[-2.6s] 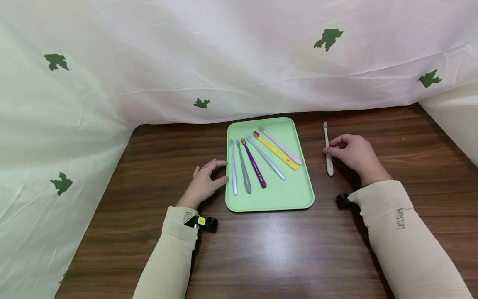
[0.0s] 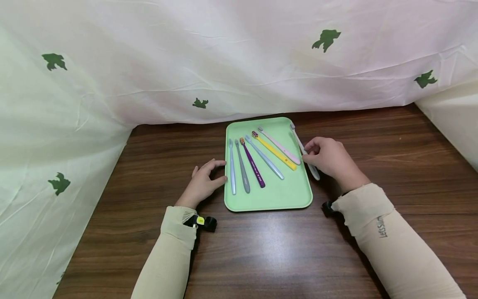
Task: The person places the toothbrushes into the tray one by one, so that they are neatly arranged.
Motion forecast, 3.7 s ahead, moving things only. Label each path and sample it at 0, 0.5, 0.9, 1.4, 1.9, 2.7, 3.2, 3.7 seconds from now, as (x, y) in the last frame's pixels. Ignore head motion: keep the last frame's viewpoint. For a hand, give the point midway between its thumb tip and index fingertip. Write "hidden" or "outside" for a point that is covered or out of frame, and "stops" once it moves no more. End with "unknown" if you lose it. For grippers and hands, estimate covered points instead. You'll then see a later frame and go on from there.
light gray toothbrush: (304, 153) (294, 156) (287, 159) (279, 167) (274, 173) (272, 177) stops
right hand: (309, 154) (299, 160) (293, 163) (285, 171) (280, 176) (278, 179) stops

